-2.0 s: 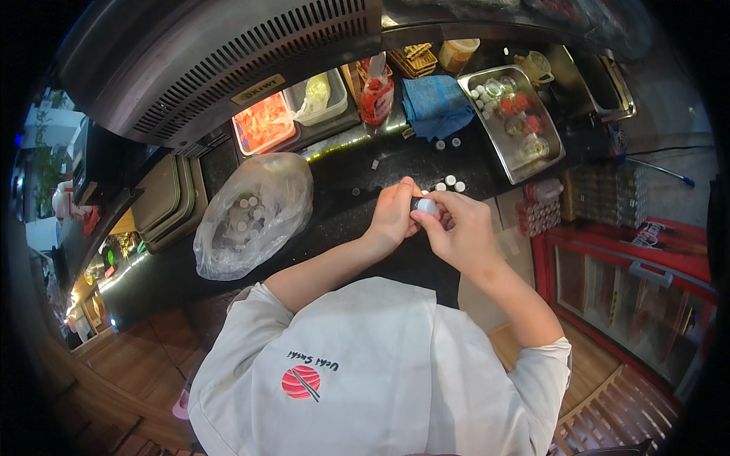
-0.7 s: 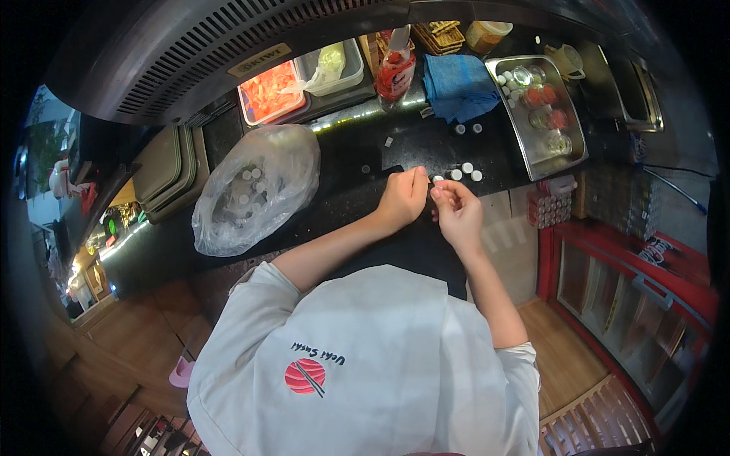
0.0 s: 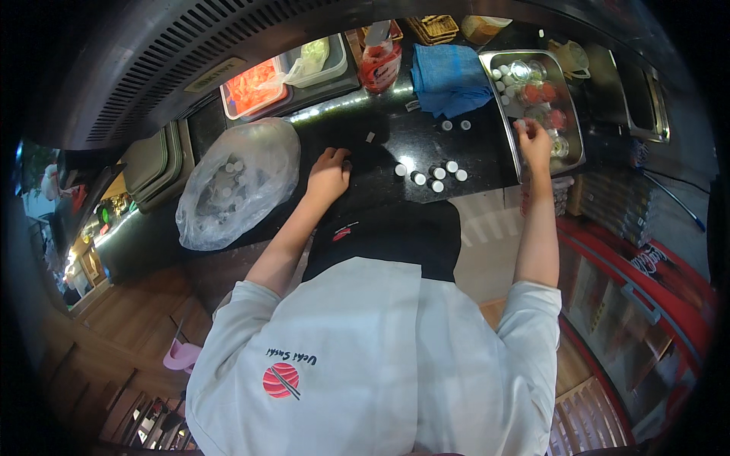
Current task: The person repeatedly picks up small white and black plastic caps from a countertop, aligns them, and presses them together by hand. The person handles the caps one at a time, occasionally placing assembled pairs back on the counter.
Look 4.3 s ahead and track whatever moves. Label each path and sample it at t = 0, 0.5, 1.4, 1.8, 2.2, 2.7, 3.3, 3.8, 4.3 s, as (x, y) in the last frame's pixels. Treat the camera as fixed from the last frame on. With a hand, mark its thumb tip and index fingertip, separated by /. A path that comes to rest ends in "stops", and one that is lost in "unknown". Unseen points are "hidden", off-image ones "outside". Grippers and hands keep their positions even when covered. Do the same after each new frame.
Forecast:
small white plastic cap: (370, 137) (370, 137) (375, 134) (408, 149) (453, 172) (487, 198) (516, 228) (477, 215) (459, 225)
small dark sauce bottle: (447, 125) (447, 125) (447, 125) (447, 125) (447, 125) (447, 125) (432, 121) (438, 176) (445, 204)
left hand: (348, 167)/(348, 154) (348, 168)/(350, 159) (375, 139)/(374, 134) (374, 140)/(377, 133) (445, 167)/(443, 168) (434, 140)/(435, 121) (435, 131)/(436, 115) (436, 187)/(445, 175) (456, 215)/(463, 203)
right hand: (516, 124)/(523, 119) (521, 125)/(525, 116) (507, 178)/(509, 168) (476, 182)/(477, 171) (447, 183)/(458, 164) (481, 203)/(487, 181) (521, 232)/(505, 211) (472, 213)/(479, 198) (465, 223)/(465, 204)

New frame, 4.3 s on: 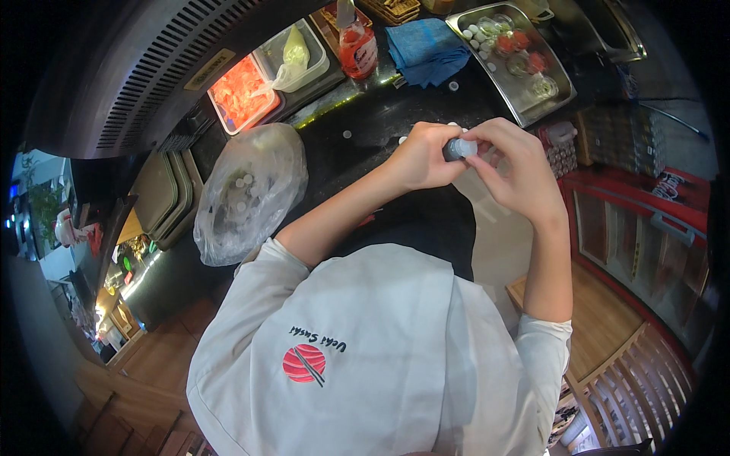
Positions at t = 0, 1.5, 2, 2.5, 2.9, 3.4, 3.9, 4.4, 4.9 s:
small white plastic cap: (468, 148) (470, 165) (464, 161) (450, 154) (399, 158) (407, 110) stops
small dark sauce bottle: (453, 150) (461, 169) (456, 167) (451, 160) (399, 162) (406, 114) (414, 113) (408, 112) (408, 112)
small white plastic cap: hidden hidden hidden hidden hidden hidden hidden (257, 177) (243, 195)
left hand: (467, 161)/(470, 147) (470, 190)/(472, 178) (461, 178)/(460, 170) (453, 171)/(449, 161) (413, 170)/(412, 160) (253, 189)/(254, 188) (253, 193)/(250, 197) (243, 179)/(253, 173) (234, 195)/(237, 194)
right hand: (476, 158)/(470, 137) (462, 178)/(471, 162) (453, 171)/(462, 167) (445, 159)/(449, 150) (400, 166)/(392, 152) (404, 113)/(403, 102) (417, 107)/(416, 97) (377, 137)/(369, 129) (367, 167)/(360, 162)

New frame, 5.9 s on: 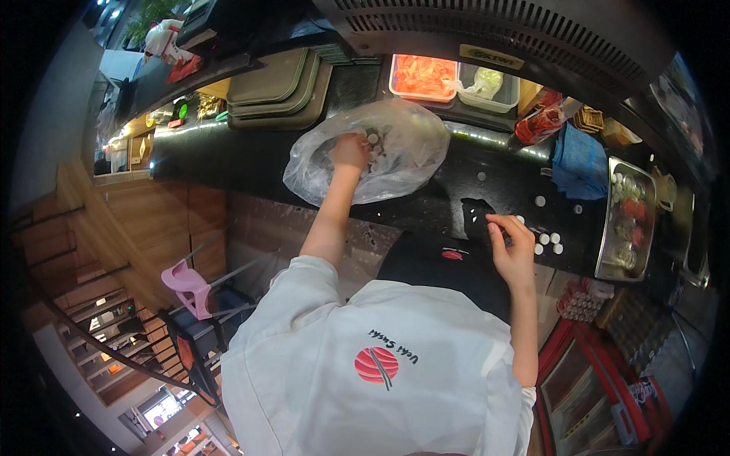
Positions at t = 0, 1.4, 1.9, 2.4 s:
left hand: (368, 146)/(365, 142) (469, 197)/(468, 204) (470, 195)/(467, 203) (479, 194)/(479, 198)
right hand: (492, 226)/(489, 218) (574, 210)/(581, 204) (572, 207)/(577, 203) (567, 210)/(573, 205)

